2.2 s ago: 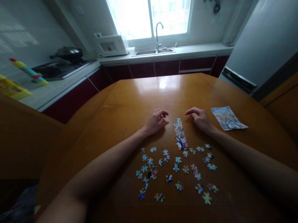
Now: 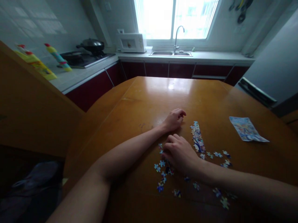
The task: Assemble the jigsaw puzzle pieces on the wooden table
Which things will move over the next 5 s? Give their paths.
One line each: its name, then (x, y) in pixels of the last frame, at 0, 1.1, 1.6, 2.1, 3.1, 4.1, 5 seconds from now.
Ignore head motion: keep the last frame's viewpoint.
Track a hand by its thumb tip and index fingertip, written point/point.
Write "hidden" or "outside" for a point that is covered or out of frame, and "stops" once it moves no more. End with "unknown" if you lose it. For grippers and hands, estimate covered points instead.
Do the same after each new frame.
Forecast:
light blue puzzle piece: (162, 151) (194, 120) (191, 123) (191, 123) (192, 124) stops
left hand: (181, 117)/(185, 117) (187, 127)/(193, 127) (188, 130)/(192, 131) (188, 130)/(193, 131) (186, 129)/(193, 130) (186, 129)/(194, 130) (187, 126)/(193, 125)
right hand: (164, 154)/(167, 155) (194, 120)/(193, 120) (192, 121)/(190, 123) (191, 122)/(191, 121) (191, 122)/(192, 122) (198, 122)/(193, 126) (195, 121)/(192, 125)

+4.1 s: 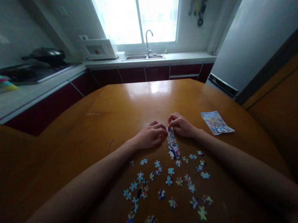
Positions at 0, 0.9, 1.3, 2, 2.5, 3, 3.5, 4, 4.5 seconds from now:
pale blue patterned puzzle piece: (157, 164) (157, 164) (157, 164) (157, 164) (157, 164) (157, 163) (158, 160) (158, 149) (169, 123)
left hand: (161, 137)/(169, 136) (162, 133)/(168, 131) (162, 132)/(167, 131) (156, 127)/(161, 124) (155, 126)/(160, 124) (157, 126)/(160, 125) (157, 126)/(160, 126) (156, 127)/(160, 126) (157, 128)/(162, 126)
right hand: (173, 126)/(169, 132) (170, 126)/(168, 130) (172, 125)/(168, 130) (175, 121)/(171, 121) (166, 136)/(163, 137) (159, 163)/(158, 165) (162, 156)/(159, 162) (162, 148)/(160, 150) (171, 124)/(170, 124)

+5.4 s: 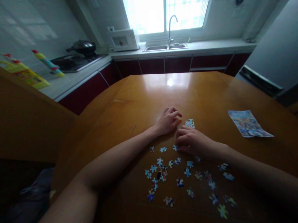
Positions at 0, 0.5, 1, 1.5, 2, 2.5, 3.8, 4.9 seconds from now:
light blue edge puzzle piece: (229, 177) (229, 177) (229, 177) (229, 177) (228, 184) (228, 183) (215, 132) (188, 120)
right hand: (178, 149)/(178, 150) (177, 140)/(176, 142) (182, 129)/(181, 131) (224, 132)/(219, 132) (237, 190)/(236, 194) (235, 187)/(235, 192) (220, 135)/(220, 135) (191, 120)/(188, 120)

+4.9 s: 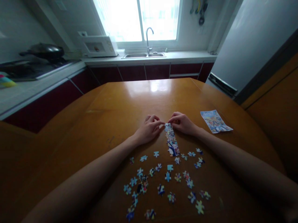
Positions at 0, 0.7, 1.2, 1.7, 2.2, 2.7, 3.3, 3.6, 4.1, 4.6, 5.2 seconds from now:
left hand: (161, 127)/(166, 125) (161, 127)/(166, 126) (159, 127)/(166, 126) (159, 127)/(166, 126) (158, 128)/(166, 124) (159, 124)/(163, 118) (158, 124)/(161, 117) (158, 124)/(162, 117) (159, 125)/(162, 117) (160, 125)/(163, 118) (161, 126)/(164, 121)
right hand: (170, 124)/(168, 125) (170, 125)/(167, 127) (173, 124)/(168, 127) (173, 123)/(168, 126) (174, 122)/(168, 126) (176, 124)/(174, 125) (178, 153)/(180, 155) (178, 152)/(179, 155) (181, 157)/(176, 160) (184, 157)/(180, 162) (145, 192)/(143, 194)

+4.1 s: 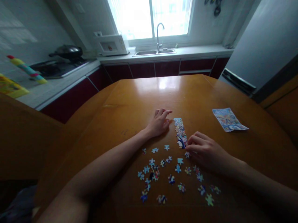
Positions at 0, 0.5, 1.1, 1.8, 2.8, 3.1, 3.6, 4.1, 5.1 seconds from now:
dark puzzle piece: (151, 176) (151, 176) (150, 177) hidden (158, 155) (186, 128) (185, 134) (185, 133) (176, 146)
left hand: (169, 120)/(172, 113) (170, 120)/(173, 114) (171, 121)/(174, 117) (172, 122)/(174, 119) (169, 121)/(173, 119) (172, 122)/(175, 119) (184, 138)/(184, 131) (179, 138)/(179, 137) (173, 142)/(174, 144)
right hand: (191, 151)/(186, 154) (194, 151)/(189, 156) (157, 179)/(155, 181) (151, 180)/(153, 178) (160, 157)/(160, 157) (185, 131)/(184, 128) (186, 134)/(189, 134) (187, 132)/(185, 131) (178, 145)/(177, 148)

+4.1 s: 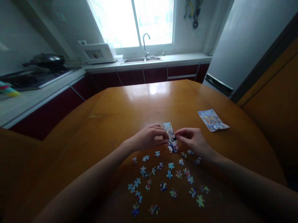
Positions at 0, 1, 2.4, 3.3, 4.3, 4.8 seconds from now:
dark puzzle piece: (175, 138) (167, 151) stops
left hand: (169, 144)/(169, 143) (164, 148)/(165, 150) (160, 157)/(167, 154) (159, 156)/(165, 154) (160, 157)/(167, 154) (151, 133)/(157, 131)
right hand: (176, 137)/(174, 136) (169, 151)/(168, 154) (179, 147)/(173, 153) (175, 149)/(168, 152) (173, 151)/(169, 155) (188, 127)/(182, 130)

